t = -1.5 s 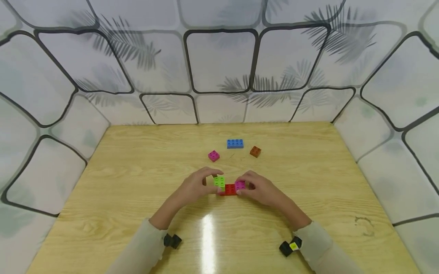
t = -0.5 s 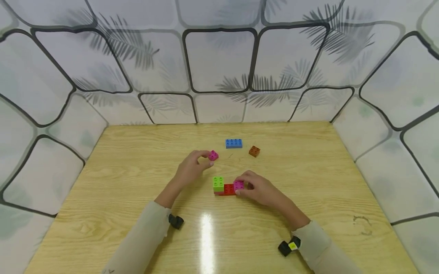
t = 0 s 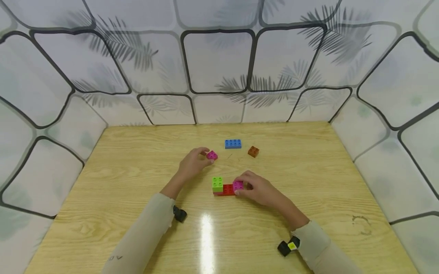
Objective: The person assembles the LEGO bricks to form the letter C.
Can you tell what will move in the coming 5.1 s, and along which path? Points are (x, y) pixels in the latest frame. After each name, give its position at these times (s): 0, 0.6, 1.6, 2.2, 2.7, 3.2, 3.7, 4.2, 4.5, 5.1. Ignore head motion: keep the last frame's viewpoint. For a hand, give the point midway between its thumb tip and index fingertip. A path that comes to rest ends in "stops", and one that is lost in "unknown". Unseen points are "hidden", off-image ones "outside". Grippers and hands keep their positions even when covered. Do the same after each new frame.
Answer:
magenta square LEGO brick: (212, 155) (212, 156) (210, 161) (216, 171) (217, 177) (217, 178) stops
left hand: (211, 155) (211, 157) (208, 162) (214, 170) (215, 177) (215, 179) stops
right hand: (234, 188) (234, 187) (233, 188) (234, 188) (233, 188) (232, 180) (222, 178) (220, 181) stops

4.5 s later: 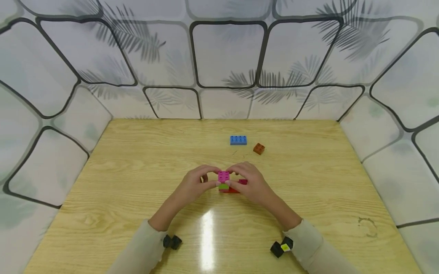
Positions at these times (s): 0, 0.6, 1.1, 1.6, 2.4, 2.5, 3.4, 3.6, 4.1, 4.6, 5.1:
right hand: (225, 179) (226, 179) (225, 179) (226, 179) (226, 179) (226, 179) (234, 162) (237, 154) (242, 140) stops

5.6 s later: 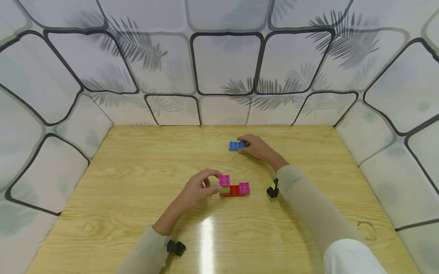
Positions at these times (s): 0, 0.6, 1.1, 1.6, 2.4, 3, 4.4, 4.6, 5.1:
blue rectangular LEGO brick: (237, 146) (238, 147) (236, 150) (237, 157) (237, 174) (235, 176) stops
right hand: (238, 144) (238, 146) (237, 150) (239, 157) (239, 176) (238, 180) stops

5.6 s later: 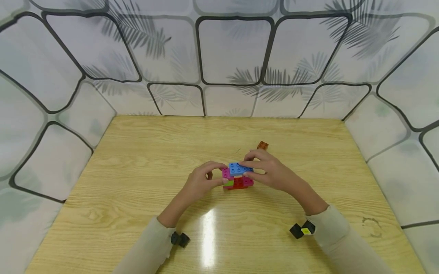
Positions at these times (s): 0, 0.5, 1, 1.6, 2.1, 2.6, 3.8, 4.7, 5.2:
left hand: (228, 173) (228, 174) (228, 172) (228, 173) (229, 170) (233, 171) (233, 171) (243, 169) (245, 171)
right hand: (242, 172) (242, 174) (241, 173) (242, 174) (243, 174) (243, 174) (244, 172) (247, 171) (255, 163)

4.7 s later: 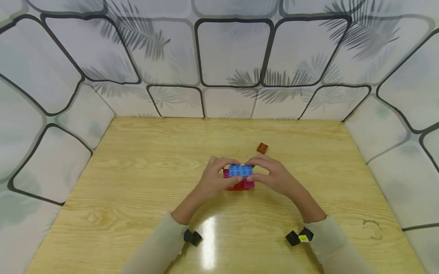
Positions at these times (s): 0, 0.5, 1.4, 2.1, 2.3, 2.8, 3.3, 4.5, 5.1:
brown square LEGO brick: (262, 148) (262, 148) (262, 148) (264, 149) (264, 151) (263, 162) (256, 171) stops
right hand: (246, 173) (254, 165) (264, 147) (262, 148) (263, 151) (261, 162) (253, 173) (250, 176) (250, 175)

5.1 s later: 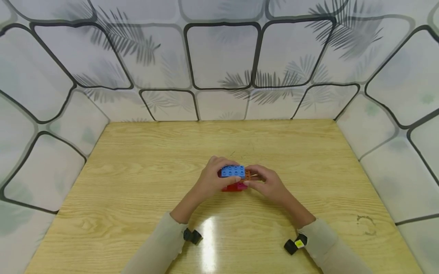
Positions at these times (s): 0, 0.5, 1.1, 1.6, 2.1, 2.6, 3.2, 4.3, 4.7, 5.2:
left hand: (240, 172) (240, 173) (240, 173) (240, 174) (239, 174) (238, 173) (227, 170) stops

